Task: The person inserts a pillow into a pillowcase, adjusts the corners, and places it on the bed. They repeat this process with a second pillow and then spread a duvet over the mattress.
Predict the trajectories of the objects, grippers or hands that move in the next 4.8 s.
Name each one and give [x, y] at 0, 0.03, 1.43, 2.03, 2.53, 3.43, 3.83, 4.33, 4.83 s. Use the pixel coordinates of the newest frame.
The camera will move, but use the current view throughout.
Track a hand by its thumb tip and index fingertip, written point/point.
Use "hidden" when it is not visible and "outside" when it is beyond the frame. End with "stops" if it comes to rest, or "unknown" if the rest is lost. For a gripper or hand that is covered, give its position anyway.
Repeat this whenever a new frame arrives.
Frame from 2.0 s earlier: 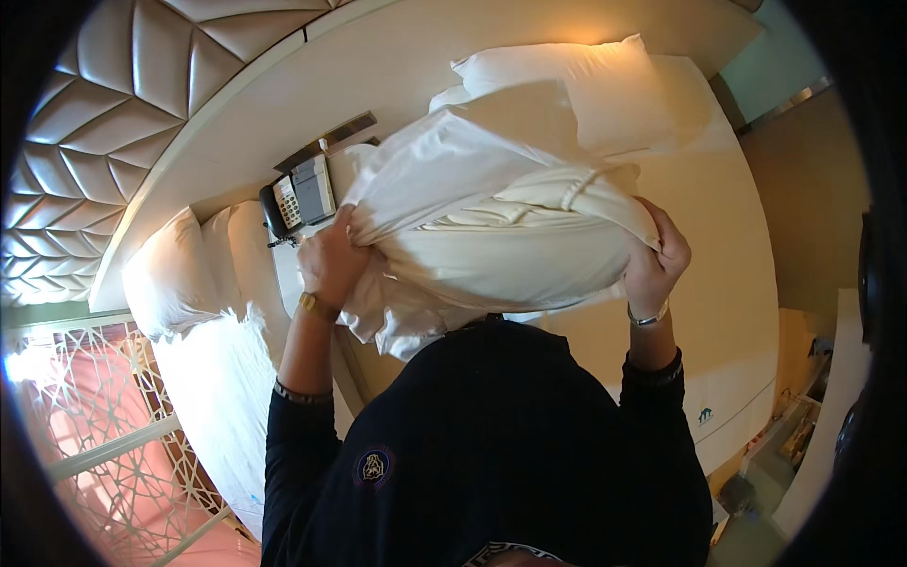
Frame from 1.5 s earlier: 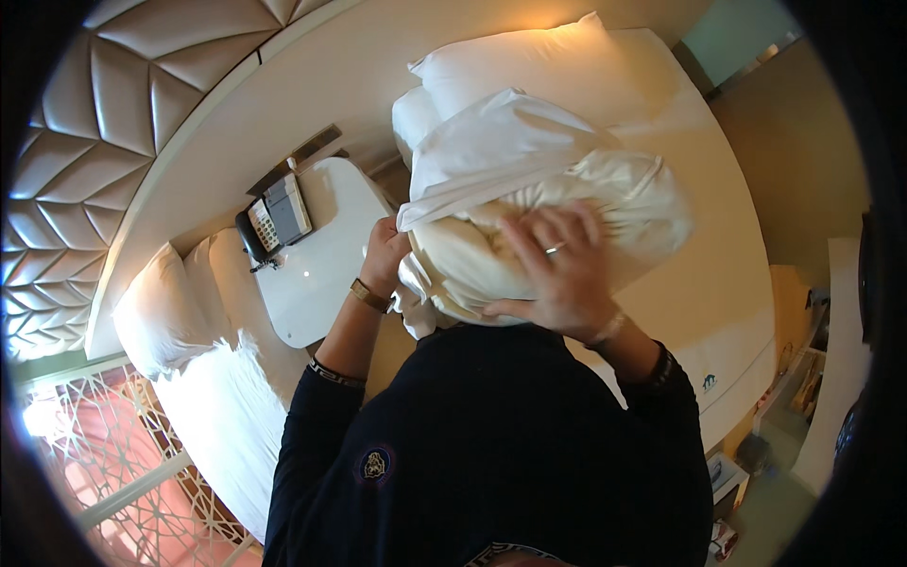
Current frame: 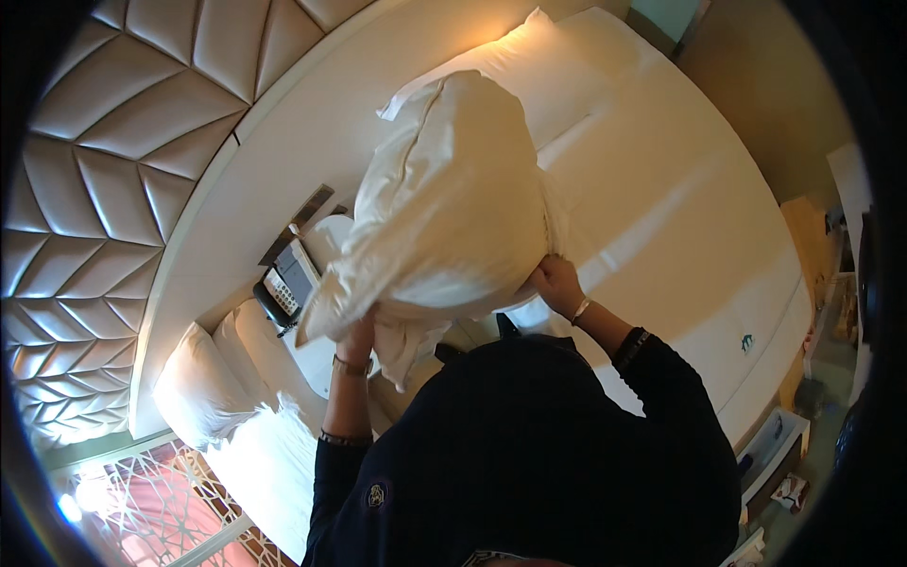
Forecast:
cream pillow: [453, 198] [453, 204] [386, 340] [475, 337] [407, 344] [434, 355] [456, 344] [470, 337] [459, 324]
white pillowcase: [550, 227] [552, 226] [428, 225] [361, 335] [328, 295] [524, 193] [465, 237] [475, 252] [490, 217]
crumpled white cloth: [401, 350] [401, 357] [286, 385] [297, 404] [272, 398] [365, 314] [334, 346] [354, 343] [312, 344]
left hand: [373, 305]/[368, 285] [378, 313]/[368, 292] [336, 412]/[323, 388] [424, 438]/[423, 435] [242, 392]/[252, 383] [416, 310]/[416, 285] [411, 311]/[408, 309] [438, 302]/[437, 310] [443, 340]/[433, 349]
right hand: [530, 277]/[529, 272] [535, 266]/[534, 261] [474, 231]/[473, 212] [436, 254]/[425, 223] [482, 221]/[489, 217] [470, 335]/[468, 309] [538, 293]/[533, 265] [520, 303]/[518, 268] [503, 225]/[497, 212]

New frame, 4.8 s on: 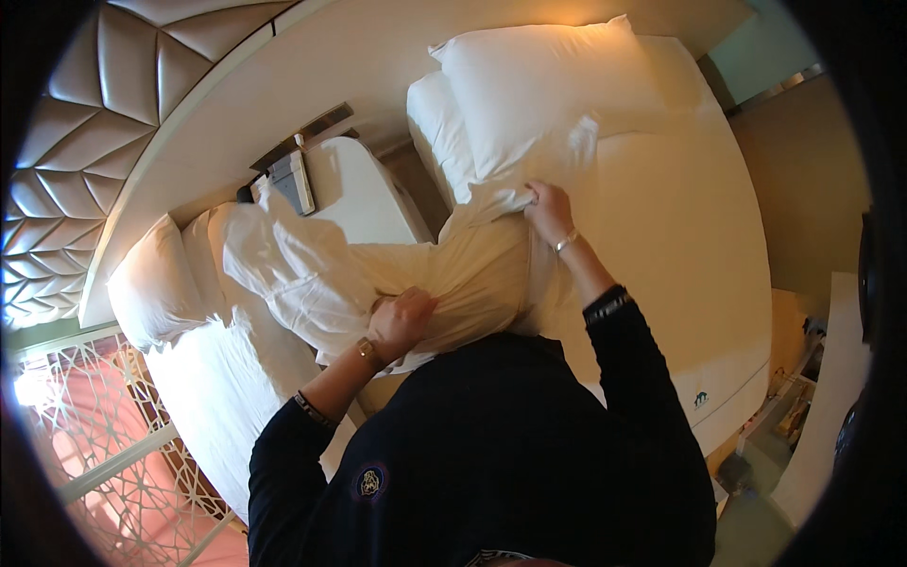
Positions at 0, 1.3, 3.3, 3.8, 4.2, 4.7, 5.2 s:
cream pillow: [453, 291] [371, 322] [287, 197] [273, 194] [272, 198] [275, 146] [275, 146]
white pillowcase: [517, 191] [452, 257] [406, 286] [368, 246] [353, 229] [180, 243] [152, 246]
crumpled white cloth: [291, 269] [293, 402] [280, 379] [275, 305] [287, 307] [245, 291] [248, 310]
left hand: [434, 304]/[420, 309] [370, 346]/[369, 336] [252, 340]/[251, 308] [247, 243]/[245, 240] [257, 255]/[253, 247] [290, 275]/[294, 254] [134, 241]/[141, 230]
right hand: [529, 204]/[526, 189] [537, 164]/[537, 176] [365, 246]/[357, 233] [325, 186]/[326, 177] [334, 211]/[334, 208] [152, 214]/[141, 215] [249, 274]/[247, 251]

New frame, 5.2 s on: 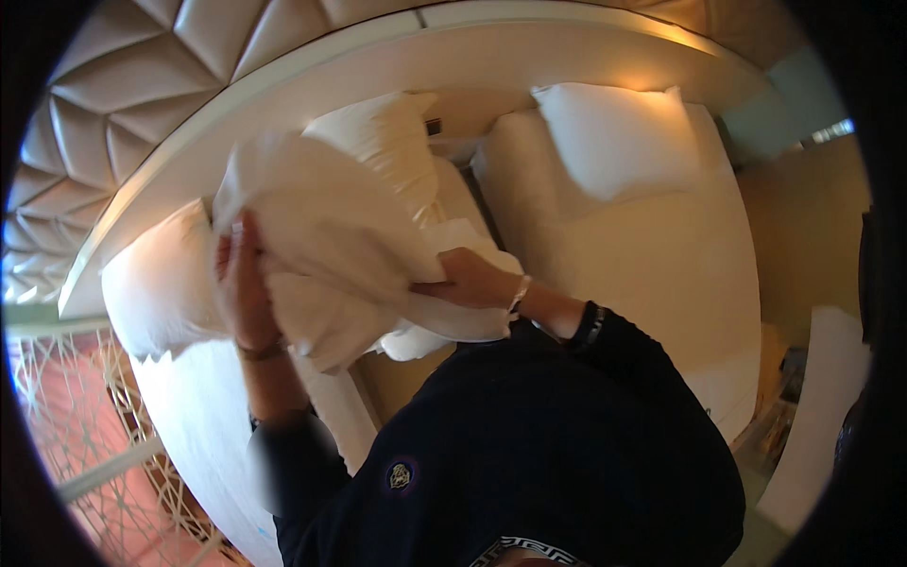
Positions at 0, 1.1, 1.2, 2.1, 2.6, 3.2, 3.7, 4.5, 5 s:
white pillowcase: [333, 241] [645, 372] stops
cream pillow: [619, 139] [619, 139] [619, 139] [572, 281] [591, 281] [631, 294] [616, 267] [564, 285] [635, 329]
white pillowcase: [619, 139] [619, 139] [619, 139] [572, 281] [591, 281] [631, 294] [616, 267] [564, 285] [630, 319]
crumpled white cloth: [411, 340] hidden hidden [550, 339] [639, 406] [705, 405] [695, 376] [619, 379] [603, 380]
left hand: [239, 224]/[249, 209] [447, 220]/[428, 201] [482, 208]/[465, 196] [574, 311]/[570, 255] [619, 317]/[634, 248] [715, 329]/[711, 294] [719, 290]/[704, 255] [631, 274]/[614, 259] [594, 306]/[590, 300]
right hand: [420, 297]/[408, 267] [582, 190]/[583, 209] [580, 188]/[579, 202] [725, 335]/[718, 325] [754, 427]/[753, 417] [742, 423]/[739, 416] [643, 392]/[640, 388] [638, 380]/[633, 370] [740, 401]/[742, 398]

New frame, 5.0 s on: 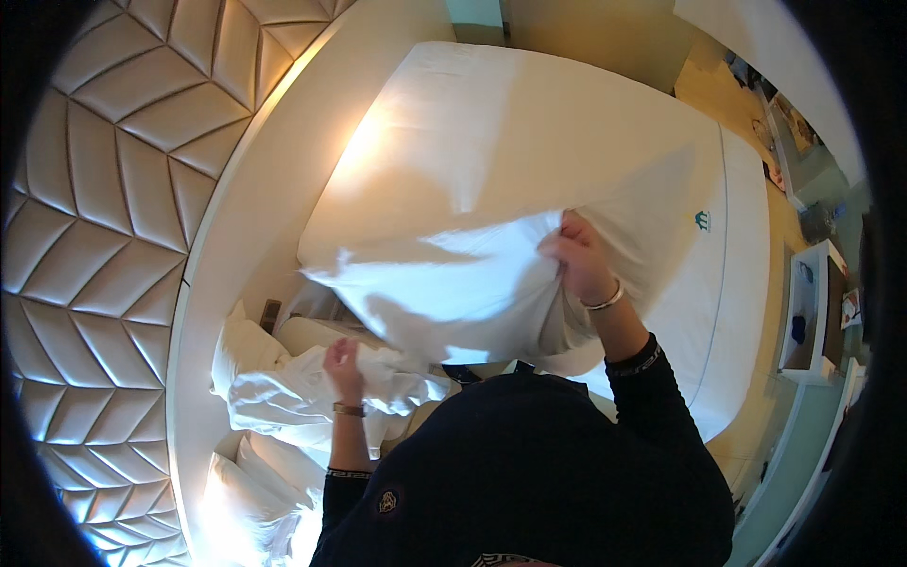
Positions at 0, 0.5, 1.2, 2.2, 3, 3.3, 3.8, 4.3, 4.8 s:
cream pillow: [496, 276] [560, 245] [549, 231] [556, 268] [554, 267] [520, 294] [523, 296] [494, 300] [486, 297]
white pillowcase: [482, 276] [560, 245] [549, 231] [574, 250] [577, 236] [571, 229] [525, 228] [473, 227] [476, 225]
crumpled white cloth: [400, 383] [454, 380] [416, 299] [425, 322] [439, 328] [437, 292] [417, 315] [425, 318] [424, 338]
left hand: [352, 342]/[349, 341] [495, 326]/[459, 271] [459, 310]/[457, 302] [453, 248]/[452, 235] [505, 326]/[497, 273] [501, 348]/[485, 333] [438, 338]/[428, 334] [533, 320]/[507, 287] [509, 359]/[508, 349]
right hand: [542, 250]/[539, 245] [464, 349]/[453, 340] [539, 318]/[530, 307] [476, 350]/[476, 340] [497, 326]/[503, 313] [554, 276]/[544, 260] [627, 230]/[622, 222] [549, 247]/[560, 242] [571, 229]/[577, 223]

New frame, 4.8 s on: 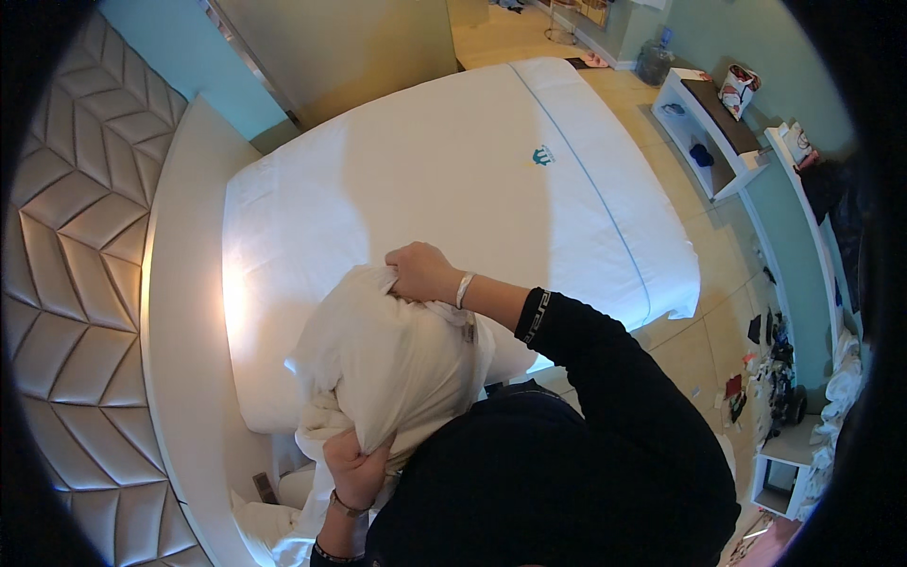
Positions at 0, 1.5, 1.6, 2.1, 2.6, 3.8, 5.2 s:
cream pillow: [397, 369] [318, 370] [320, 365] [367, 350] [405, 326] [464, 319] [460, 331]
white pillowcase: [347, 319] [426, 369] [421, 376] [370, 329] [335, 339] [418, 381] [400, 378]
crumpled white cloth: [315, 461] [335, 491] [341, 486] [387, 460] [369, 444] [410, 441] [371, 446]
left hand: [391, 435]/[386, 428] [243, 419]/[236, 405] [255, 414]/[247, 401] [370, 398]/[353, 403] [406, 391]/[349, 361] [408, 398]/[393, 383] [350, 440]/[334, 437]
right hand: [394, 285]/[399, 274] [432, 391]/[417, 358] [420, 402]/[399, 357] [420, 371]/[413, 352] [461, 300]/[453, 280] [536, 270]/[531, 247] [463, 320]/[467, 320]

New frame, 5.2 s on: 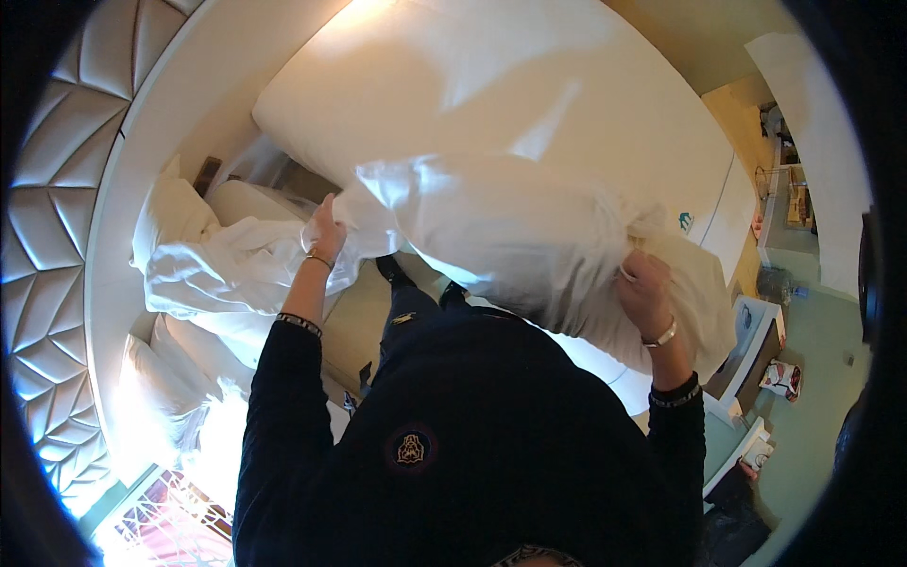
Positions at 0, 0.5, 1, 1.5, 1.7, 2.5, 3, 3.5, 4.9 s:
cream pillow: [581, 262] [574, 267] [546, 262] [572, 254] [581, 246] [563, 219] [365, 284] [183, 366] [164, 293]
white pillowcase: [489, 227] [469, 211] [461, 220] [424, 212] [398, 205] [320, 258] [368, 310] [332, 388] [206, 394]
crumpled white cloth: [361, 234] [361, 235] [348, 233] [262, 230] [247, 247] [266, 322] [351, 324] hidden [211, 431]
left hand: [351, 210]/[339, 192] [331, 126]/[340, 145] [316, 110]/[322, 126] [211, 163]/[214, 173] [191, 187]/[197, 195] [216, 253]/[209, 248] [352, 267]/[346, 244] [322, 348]/[320, 345] [214, 430]/[213, 421]
right hand: [617, 271]/[623, 278] [583, 313]/[598, 319] [586, 320]/[599, 322] [689, 305]/[713, 317] [729, 302]/[750, 317] [690, 223]/[712, 246] [485, 332]/[566, 373] [48, 402]/[37, 398] [140, 248]/[130, 228]

